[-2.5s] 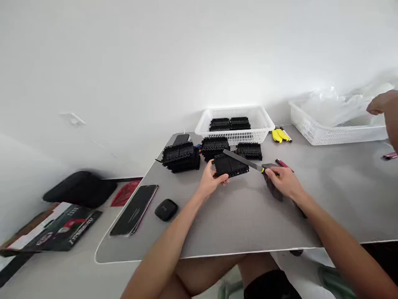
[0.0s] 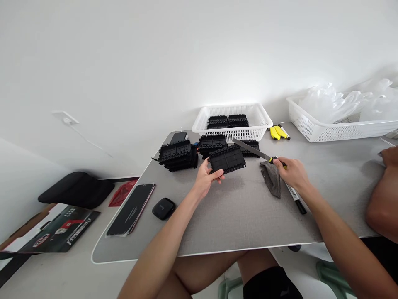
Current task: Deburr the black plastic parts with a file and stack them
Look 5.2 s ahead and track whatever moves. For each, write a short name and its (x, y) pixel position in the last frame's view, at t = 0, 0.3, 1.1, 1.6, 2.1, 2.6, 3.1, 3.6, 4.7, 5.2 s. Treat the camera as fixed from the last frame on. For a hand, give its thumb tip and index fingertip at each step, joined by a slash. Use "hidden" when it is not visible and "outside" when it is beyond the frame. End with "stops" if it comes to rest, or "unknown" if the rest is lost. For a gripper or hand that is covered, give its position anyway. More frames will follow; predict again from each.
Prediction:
black plastic part: (228, 160) (227, 160) (229, 160) (241, 168) (247, 179) (237, 170) (233, 168) (231, 165) stops
metal file with black and yellow handle: (260, 154) (258, 155) (262, 149) (259, 147) (258, 146) (238, 166) (244, 159) (245, 158) (238, 165) (247, 157)
left hand: (227, 171)/(218, 161) (226, 171)/(219, 162) (227, 171)/(220, 162) (231, 176)/(232, 165) (242, 183)/(241, 171) (234, 174)/(232, 166) (231, 171)/(228, 165) (230, 170)/(225, 165) (225, 169)/(221, 164) (226, 168)/(222, 162)
right hand: (273, 161)/(278, 171) (271, 162)/(276, 172) (272, 157)/(273, 169) (256, 170)/(263, 171) (256, 166)/(257, 168) (251, 175)/(254, 187) (256, 171)/(260, 180) (258, 170)/(260, 178) (254, 174)/(257, 186) (260, 169)/(263, 177)

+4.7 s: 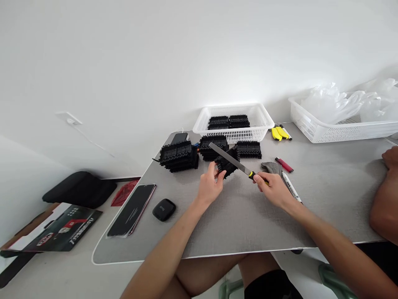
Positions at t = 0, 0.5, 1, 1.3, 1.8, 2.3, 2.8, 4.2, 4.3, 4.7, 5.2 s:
black plastic part: (228, 163) (230, 164) (232, 166) (233, 168) (233, 164) (240, 172) (244, 179) (234, 170) (234, 170) (232, 168) (231, 167)
metal file with black and yellow handle: (239, 166) (248, 158) (253, 157) (248, 162) (249, 157) (259, 149) (260, 148) (247, 169) (246, 170) (250, 168) (252, 166)
left hand: (226, 170)/(222, 165) (227, 169)/(223, 163) (229, 169)/(225, 163) (230, 169)/(226, 164) (229, 170)/(225, 161) (235, 180)/(231, 165) (240, 189)/(239, 170) (235, 179)/(230, 165) (234, 179)/(230, 165) (232, 177)/(228, 164) (230, 177)/(226, 163)
right hand: (255, 175)/(259, 187) (262, 170)/(264, 178) (264, 168)/(266, 177) (261, 171)/(263, 178) (261, 168)/(259, 179) (258, 169)/(263, 174) (270, 161)/(265, 171) (260, 174)/(266, 184) (260, 175)/(266, 185) (262, 174)/(268, 184) (263, 172)/(269, 183)

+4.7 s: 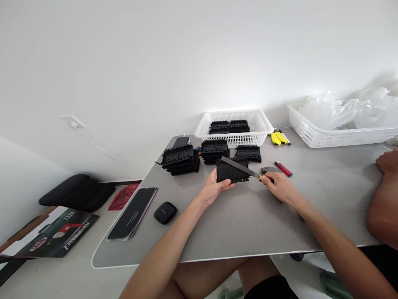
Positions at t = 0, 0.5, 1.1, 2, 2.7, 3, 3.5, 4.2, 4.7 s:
metal file with black and yellow handle: (250, 172) (252, 170) (248, 172) (252, 168) (255, 164) stops
right hand: (262, 177)/(268, 188) (263, 176)/(269, 186) (260, 177)/(265, 185) (265, 174)/(269, 181) (268, 171)/(270, 181) (268, 171)/(270, 181) stops

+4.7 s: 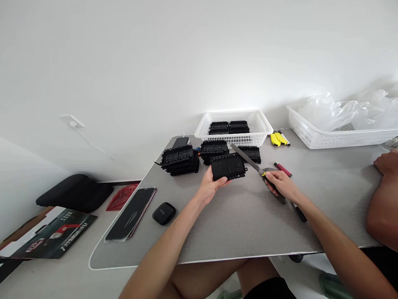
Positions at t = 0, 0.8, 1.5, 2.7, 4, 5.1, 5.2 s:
black plastic part: (228, 167) (232, 169) (238, 174) (241, 177) (238, 175) stops
metal file with black and yellow handle: (255, 166) (257, 162) (252, 162) (244, 169) (245, 170) stops
left hand: (229, 177)/(223, 164) (233, 180)/(228, 166) (237, 189)/(239, 172) (238, 183)/(237, 172) (236, 180)/(233, 172) stops
right hand: (264, 172)/(268, 184) (264, 170)/(267, 182) (254, 181)/(255, 177) (256, 178)/(259, 190) (255, 177)/(254, 189) (258, 175)/(261, 189) (257, 176)/(258, 188)

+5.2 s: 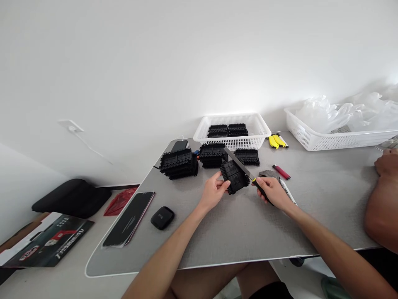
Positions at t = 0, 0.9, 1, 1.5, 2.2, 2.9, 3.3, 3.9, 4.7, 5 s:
black plastic part: (235, 177) (234, 179) (235, 179) (242, 181) (237, 176) (236, 175) (233, 174) (232, 173) (241, 180) (246, 180)
metal file with black and yellow handle: (246, 171) (251, 164) (250, 164) (263, 160) (243, 176) (242, 177) (244, 175) (252, 169) (254, 162) (263, 161)
left hand: (232, 181)/(230, 174) (235, 189)/(235, 180) (237, 192)/(238, 181) (239, 193)/(236, 179) (236, 186)/(229, 174) (235, 184)/(228, 174) (232, 182)/(227, 173) (232, 182)/(226, 174) (226, 186)/(234, 180) (232, 185)/(234, 178)
right hand: (255, 179)/(257, 191) (253, 182)/(253, 183) (252, 184)/(253, 184) (256, 180)/(261, 179) (256, 181)/(259, 191) (255, 182)/(258, 192) (257, 180)/(262, 191) (262, 176)/(266, 187) (255, 178)/(254, 183) (255, 178)/(261, 181)

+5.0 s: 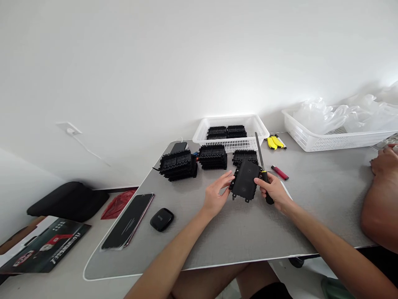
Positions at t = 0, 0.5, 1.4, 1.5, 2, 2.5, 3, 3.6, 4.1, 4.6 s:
black plastic part: (246, 180) (246, 174) (230, 166) (226, 165) (227, 164) (223, 163) (222, 163) (219, 164) stops
metal file with black and yellow handle: (262, 162) (268, 163) (239, 182) (239, 182) (239, 181) (240, 182) (240, 181) (245, 171) (245, 174) (245, 175)
left hand: (232, 186)/(234, 179) (243, 191)/(243, 184) (221, 174)/(221, 169) (218, 173)/(218, 169) (217, 173)/(217, 167) (215, 172)/(215, 167) (213, 171)/(213, 167) (209, 170)/(212, 167) (208, 168)/(210, 168) (205, 167)/(207, 167)
right hand: (254, 179)/(260, 181) (256, 176)/(261, 177) (249, 188)/(252, 198) (249, 188)/(253, 198) (250, 188)/(254, 198) (250, 188)/(252, 197) (251, 187)/(255, 197) (255, 181)/(254, 190) (255, 182)/(256, 192) (256, 182)/(259, 192)

